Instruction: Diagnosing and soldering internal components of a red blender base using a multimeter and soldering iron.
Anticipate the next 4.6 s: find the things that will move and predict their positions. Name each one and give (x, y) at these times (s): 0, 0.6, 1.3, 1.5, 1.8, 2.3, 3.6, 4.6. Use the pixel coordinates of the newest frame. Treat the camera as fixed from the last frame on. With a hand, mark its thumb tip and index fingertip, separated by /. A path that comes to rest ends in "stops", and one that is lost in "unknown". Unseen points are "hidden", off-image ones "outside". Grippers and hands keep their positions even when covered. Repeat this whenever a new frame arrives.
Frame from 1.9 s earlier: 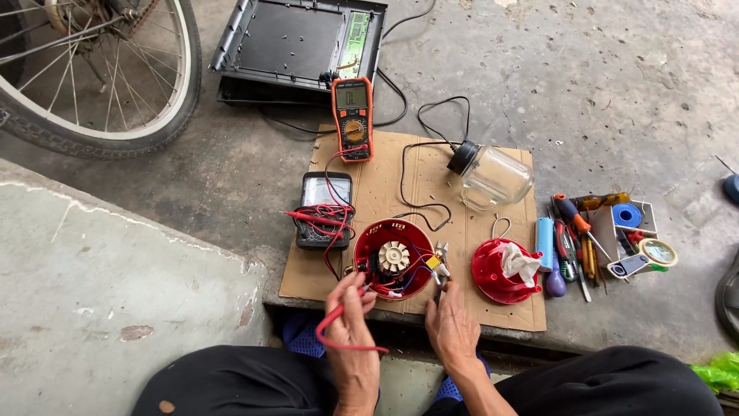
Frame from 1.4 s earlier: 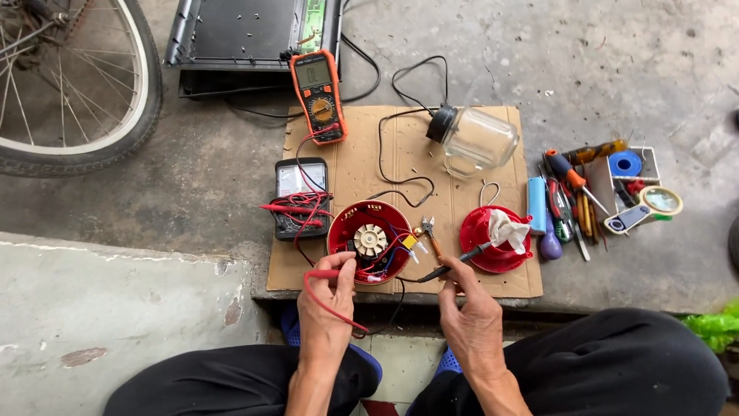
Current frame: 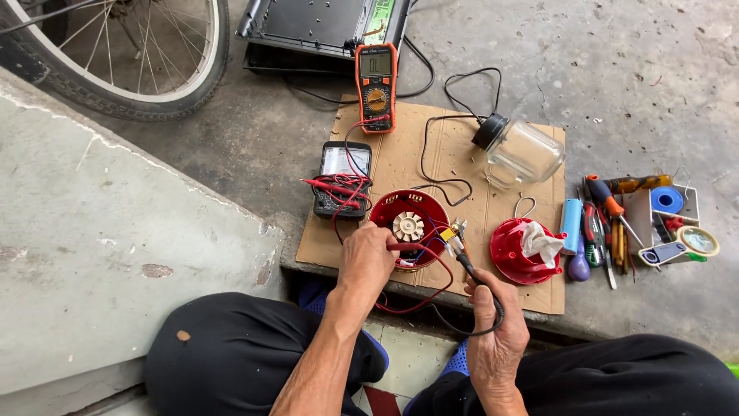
red multimeter probe: (398, 246) (400, 253) (363, 256) (375, 255) (377, 250) (386, 252) stops
black multimeter probe: (466, 265) (445, 259) stops
left hand: (394, 251)/(393, 251) (388, 254)/(386, 247) (384, 244)/(378, 235) (391, 255)/(385, 237) (396, 253)/(392, 244) (399, 255)/(395, 249) stops
right hand: (477, 291)/(476, 273) (455, 284)/(453, 266) (461, 288)/(460, 270) (459, 284)/(459, 270) stops

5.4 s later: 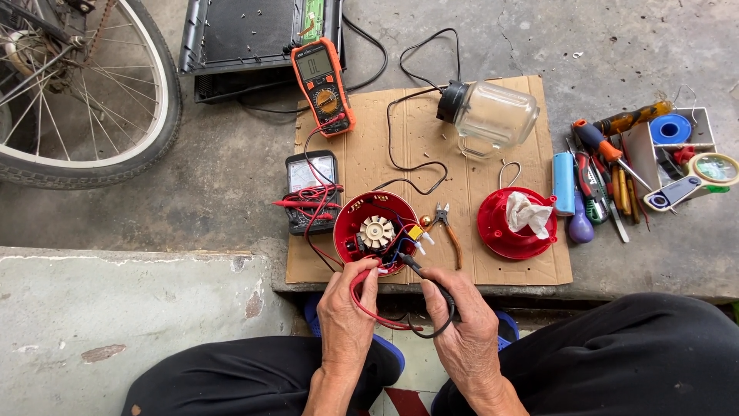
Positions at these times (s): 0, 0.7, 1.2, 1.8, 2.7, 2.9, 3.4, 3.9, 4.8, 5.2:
black multimeter probe: (415, 267) (416, 265) (415, 265) (416, 264) (455, 252) (460, 254) (447, 212) (460, 197) (491, 204) (463, 210)
right hand: (422, 292)/(422, 272) (423, 290)/(423, 271) (421, 290)/(423, 272) (423, 290)/(423, 273) (453, 289)/(466, 267) (457, 269)/(464, 253) (440, 220)/(448, 184) (445, 203)/(442, 200) (488, 204)/(482, 202) (433, 221)/(444, 215)

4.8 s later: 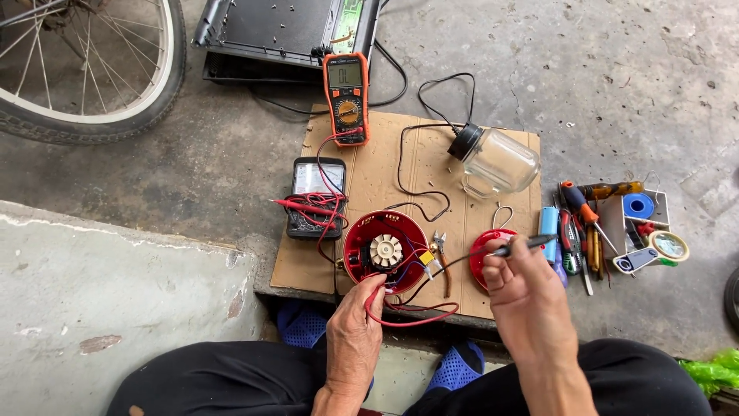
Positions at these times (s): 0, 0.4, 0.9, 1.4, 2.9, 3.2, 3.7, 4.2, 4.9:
black multimeter probe: (522, 245) (483, 244) (475, 240) (474, 239) (478, 239) stops
right hand: (521, 244)/(512, 241) (453, 249)/(462, 244) (446, 245)/(455, 244) (444, 247)/(453, 244) (447, 245)/(458, 243) stops

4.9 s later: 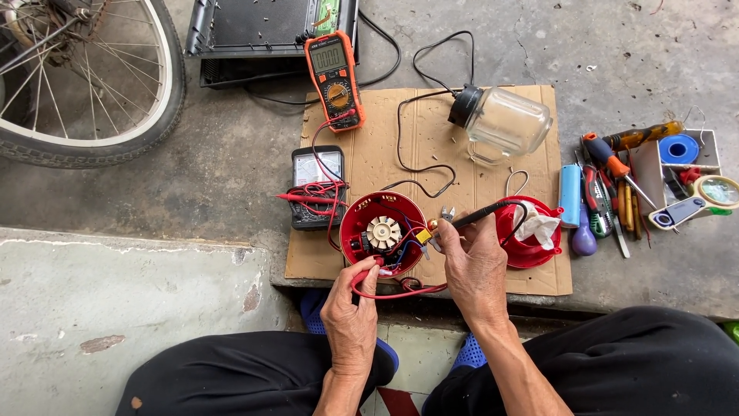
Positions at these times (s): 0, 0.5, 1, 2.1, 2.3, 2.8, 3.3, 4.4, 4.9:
red blender base: (383, 233) (383, 233) (383, 233) (383, 233) (383, 233) (383, 233) (383, 233) (378, 237) (375, 250)
clear blender jar with black cap: (501, 121) (501, 121) (501, 121) (501, 121) (501, 121) (501, 121) (510, 128) (527, 118) (589, 218)
red multimeter probe: (363, 274) (362, 275) (357, 273) (328, 325) (330, 326) (357, 329) hidden hidden hidden
black multimeter probe: (472, 217) (468, 221) (470, 221) (452, 294) (427, 302) (429, 286) hidden (422, 272) (422, 272)
left hand: (379, 276)/(372, 261) (378, 278)/(371, 263) (371, 274)/(366, 263) (337, 323)/(345, 303) (338, 321)/(346, 301) (366, 328)/(372, 312) (417, 284)/(358, 250) (422, 223)/(342, 191) (354, 230)/(331, 214)
right hand: (439, 228)/(452, 221) (438, 227)/(453, 224) (441, 229)/(456, 223) (445, 299)/(449, 297) (427, 308)/(430, 311) (429, 311)/(440, 306) (521, 142)/(559, 110) (520, 139)/(590, 102) (650, 258)/(637, 209)

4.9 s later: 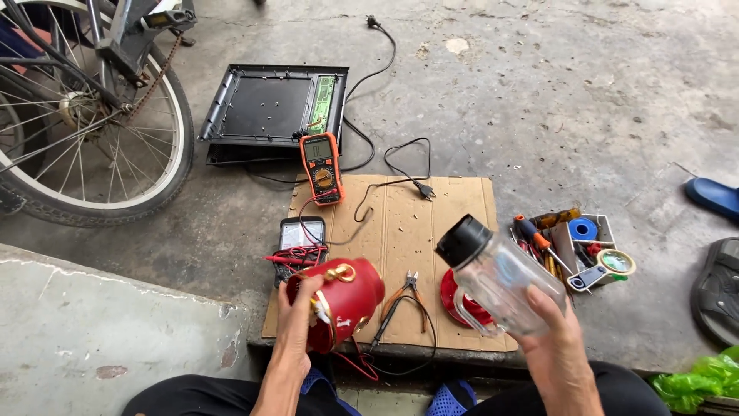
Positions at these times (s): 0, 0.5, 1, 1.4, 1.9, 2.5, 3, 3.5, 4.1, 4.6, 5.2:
red blender base: (338, 303) (384, 326) (385, 340) (399, 351) (389, 342) (389, 340) (393, 343) (399, 351) (403, 370) (396, 357) (389, 354)
clear blender jar with black cap: (502, 277) (550, 306) (481, 312) (490, 303) (482, 306) (485, 307) (492, 312) (501, 317) (495, 351) (500, 341) (457, 311)
left hand: (322, 283)/(302, 274) (322, 333)/(336, 306) (327, 319)/(361, 304) (344, 325)/(386, 314) (335, 325)/(372, 304) (335, 328)/(368, 310) (342, 326)/(373, 305) (342, 323)/(384, 315) (356, 329)/(395, 331) (351, 332)/(383, 322) (343, 330)/(376, 321)
right hand: (532, 298)/(529, 269) (573, 363)/(602, 237) (506, 369)/(496, 242) (523, 354)/(494, 231) (483, 310)/(504, 235) (493, 310)/(510, 244) (499, 307)/(515, 251) (513, 330)/(516, 258) (515, 398)/(507, 292) (510, 361)/(519, 284) (447, 310)/(471, 243)

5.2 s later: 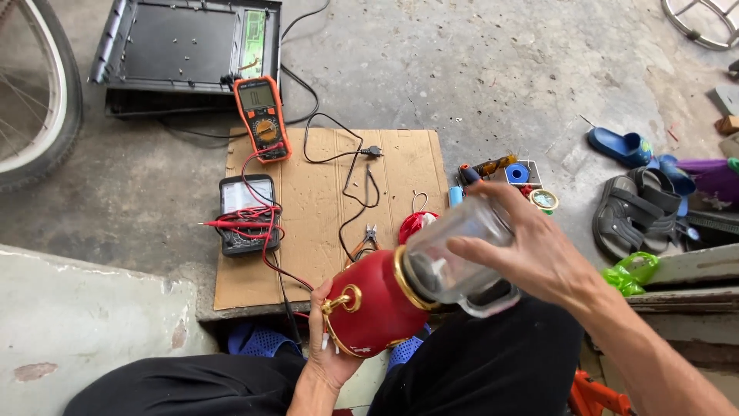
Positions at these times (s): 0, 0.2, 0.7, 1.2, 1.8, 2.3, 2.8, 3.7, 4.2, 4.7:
red blender base: (376, 303) (370, 302) (378, 313) (373, 321) (375, 304) (374, 282) (363, 243) (338, 247) (332, 254) (332, 257)
clear blender jar with black cap: (462, 254) (449, 237) (568, 202) (559, 256) (527, 241) (504, 221) (442, 184) (401, 200) (342, 215) (322, 226)
left hand: (328, 282)/(360, 272) (321, 286)/(340, 271) (323, 287)/(355, 274) (324, 287)/(361, 280) (326, 279)/(364, 264) (321, 268)/(350, 262) (313, 230)/(333, 229) (299, 225)/(301, 233) (370, 263)/(306, 221) (366, 266)/(303, 222)
right hand: (461, 252)/(471, 186) (442, 263)/(440, 176) (648, 191)/(610, 124) (640, 229)/(566, 200) (600, 216)/(567, 204) (558, 211)/(514, 190) (471, 177)/(443, 184) (450, 180)/(427, 180) (323, 224)/(341, 160) (299, 246)/(309, 176)

